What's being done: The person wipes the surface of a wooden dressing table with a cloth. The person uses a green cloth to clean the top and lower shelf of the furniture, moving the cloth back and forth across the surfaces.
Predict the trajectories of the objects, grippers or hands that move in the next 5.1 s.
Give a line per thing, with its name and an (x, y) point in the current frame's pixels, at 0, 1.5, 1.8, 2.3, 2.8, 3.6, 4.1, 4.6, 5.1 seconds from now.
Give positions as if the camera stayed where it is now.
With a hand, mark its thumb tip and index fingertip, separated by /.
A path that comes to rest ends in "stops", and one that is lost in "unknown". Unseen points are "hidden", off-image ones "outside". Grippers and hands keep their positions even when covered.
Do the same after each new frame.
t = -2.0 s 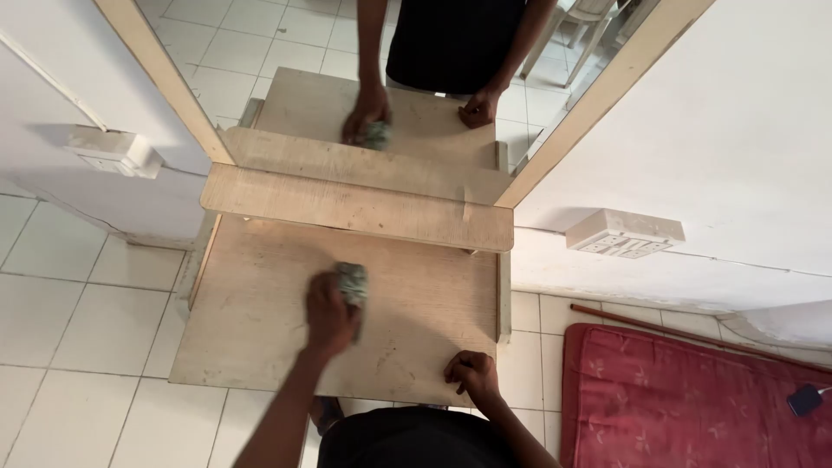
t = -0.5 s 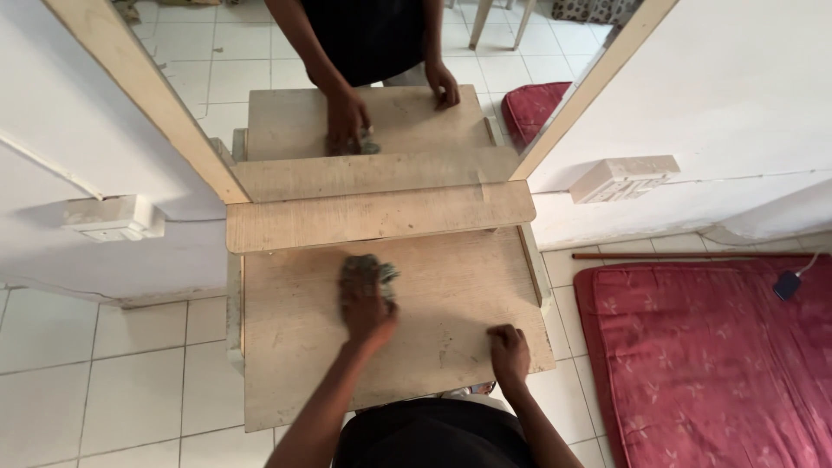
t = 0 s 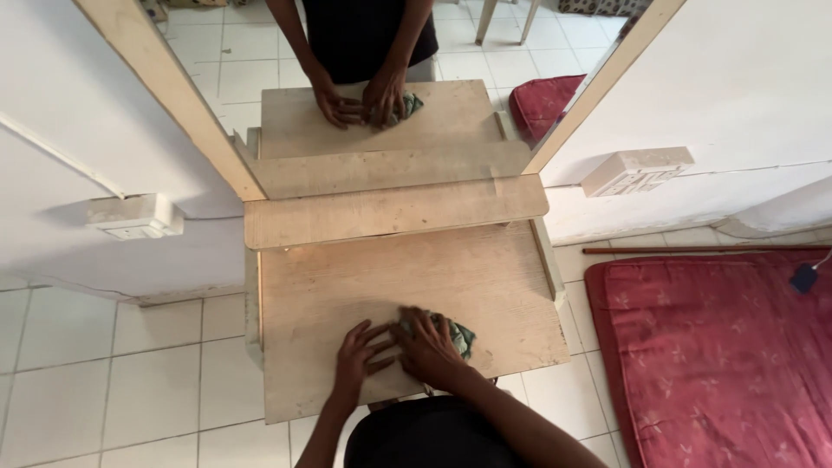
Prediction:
green patterned cloth: (442, 337) (534, 333) (514, 294) (461, 337) (502, 307) (426, 338) (509, 301) (460, 328) (510, 275)
left hand: (371, 348)/(370, 319) (349, 367)/(351, 353) (358, 372)/(359, 358) (350, 367)/(355, 356) (347, 376)/(354, 356) (343, 377)/(353, 356) (343, 376)/(350, 361) (338, 374)/(344, 365) (345, 374)/(352, 363)
right hand: (403, 359)/(394, 326) (516, 344)/(503, 316) (491, 302)/(489, 274) (435, 363)/(433, 318) (482, 301)/(484, 284) (401, 364)/(404, 322) (503, 308)/(495, 272) (444, 357)/(433, 322) (501, 284)/(485, 261)

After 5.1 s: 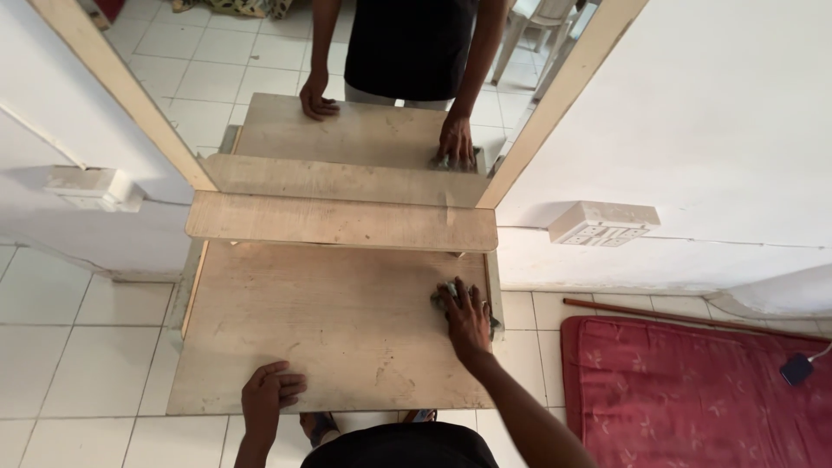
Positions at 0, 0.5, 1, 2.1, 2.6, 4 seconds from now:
green patterned cloth: (460, 304) (363, 377) (457, 304) (428, 329) (339, 333) (434, 313)
right hand: (450, 312)/(437, 286) (344, 406)/(328, 399) (432, 310)/(434, 283) (410, 346)/(424, 317) (341, 361)/(325, 343) (409, 328)/(422, 302)

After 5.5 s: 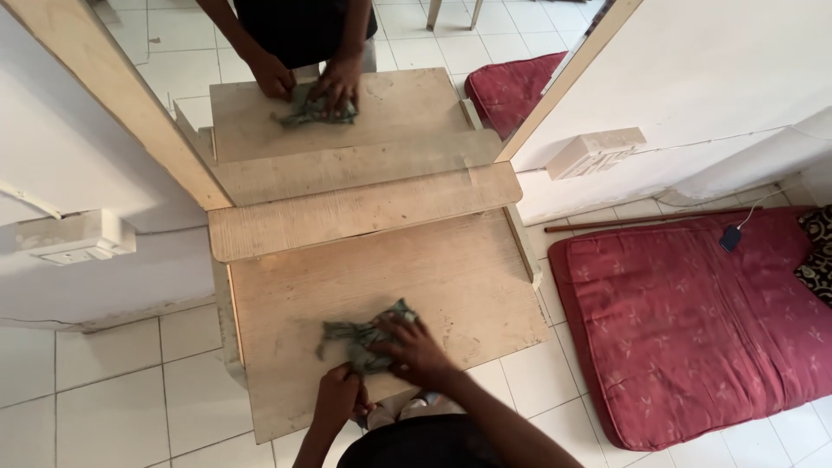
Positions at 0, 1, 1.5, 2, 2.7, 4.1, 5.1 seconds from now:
green patterned cloth: (370, 338) (397, 356) (472, 297) (430, 339) (465, 271) (273, 332) (430, 317)
left hand: (354, 373)/(362, 383) (347, 378)/(359, 379) (387, 400)/(387, 381) (395, 402)/(391, 380) (335, 395)/(337, 380) (267, 363)/(241, 319) (281, 372)/(255, 345)
right hand: (389, 374)/(371, 347) (414, 384)/(394, 365) (477, 326)/(470, 299) (439, 368)/(424, 345) (445, 287)/(461, 265) (280, 370)/(263, 338) (430, 347)/(422, 320)

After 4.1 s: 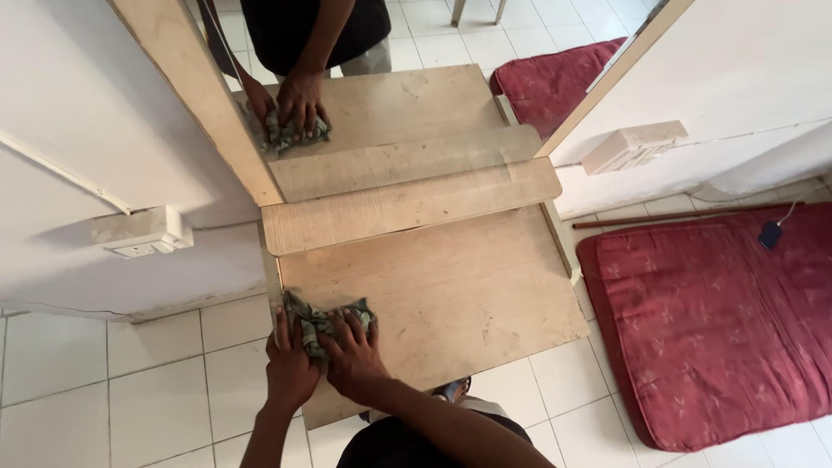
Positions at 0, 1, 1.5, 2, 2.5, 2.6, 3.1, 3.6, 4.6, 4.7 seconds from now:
green patterned cloth: (328, 326) (473, 315) (505, 326) (534, 268) (422, 350) (424, 351) (460, 267) (334, 319) (440, 334) (434, 341)
left hand: (321, 356)/(296, 314) (333, 365)/(309, 339) (349, 359)/(310, 350) (373, 367)/(334, 347) (377, 370)/(337, 349) (376, 371)/(337, 347) (365, 390)/(347, 347) (351, 391)/(341, 356) (352, 388)/(332, 354) (355, 387)/(330, 356)
right hand: (335, 363)/(319, 332) (473, 344)/(466, 318) (518, 354)/(506, 330) (517, 292)/(529, 266) (442, 378)/(421, 351) (451, 382)/(427, 356) (445, 295)/(453, 266) (343, 352)/(327, 324) (450, 363)/(437, 332) (452, 372)/(435, 346)

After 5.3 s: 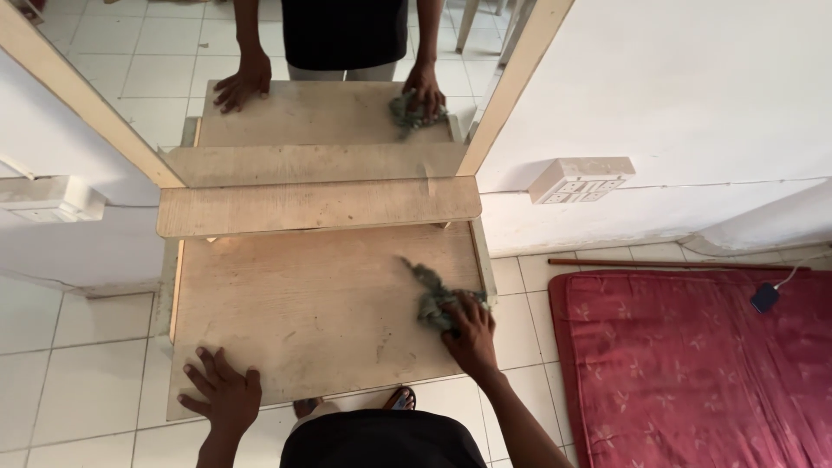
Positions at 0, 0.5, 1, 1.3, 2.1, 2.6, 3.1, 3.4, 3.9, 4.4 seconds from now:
green patterned cloth: (445, 302) (445, 273) (435, 255) (355, 254) (256, 317) (258, 250) (378, 335) (225, 297) (298, 277) (237, 347)
left hand: (256, 370)/(218, 350) (259, 367)/(217, 349) (233, 375)/(224, 352) (219, 379)/(216, 359) (280, 363)/(267, 310) (285, 257)/(260, 225) (386, 357)/(390, 326) (244, 322)/(233, 289) (317, 300)/(311, 267) (247, 380)/(249, 343)
right hand: (443, 336)/(440, 305) (432, 301)/(442, 273) (414, 265)/(433, 244) (326, 260)/(345, 234) (257, 363)/(258, 312) (406, 358)/(404, 345) (410, 357)/(409, 357) (408, 354)/(403, 350) stops

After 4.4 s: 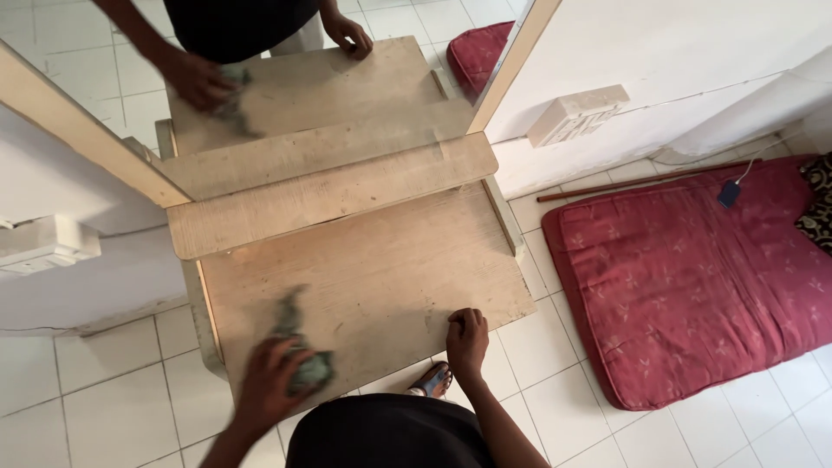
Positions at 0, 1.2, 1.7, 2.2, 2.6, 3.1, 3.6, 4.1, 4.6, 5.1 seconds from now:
green patterned cloth: (296, 358) (336, 291) (298, 306) (400, 347) (253, 319) (377, 321) (262, 359) (397, 270) (350, 303) (295, 301)
left hand: (316, 386)/(308, 351) (356, 311)/(344, 283) (330, 320)/(304, 293) (397, 375)/(410, 339) (274, 338)/(255, 308) (385, 341)/(379, 307) (297, 378)/(273, 351) (424, 282)/(399, 260) (371, 319)/(352, 294) (326, 310)/(297, 291)
right hand: (458, 324)/(455, 320) (462, 335)/(455, 332) (459, 339)/(454, 334) (455, 346)/(448, 334) (453, 346)/(447, 332) (452, 347)/(444, 334) (466, 344)/(460, 341) (479, 348)/(460, 341) (472, 342)/(466, 347) (471, 347)/(458, 349)

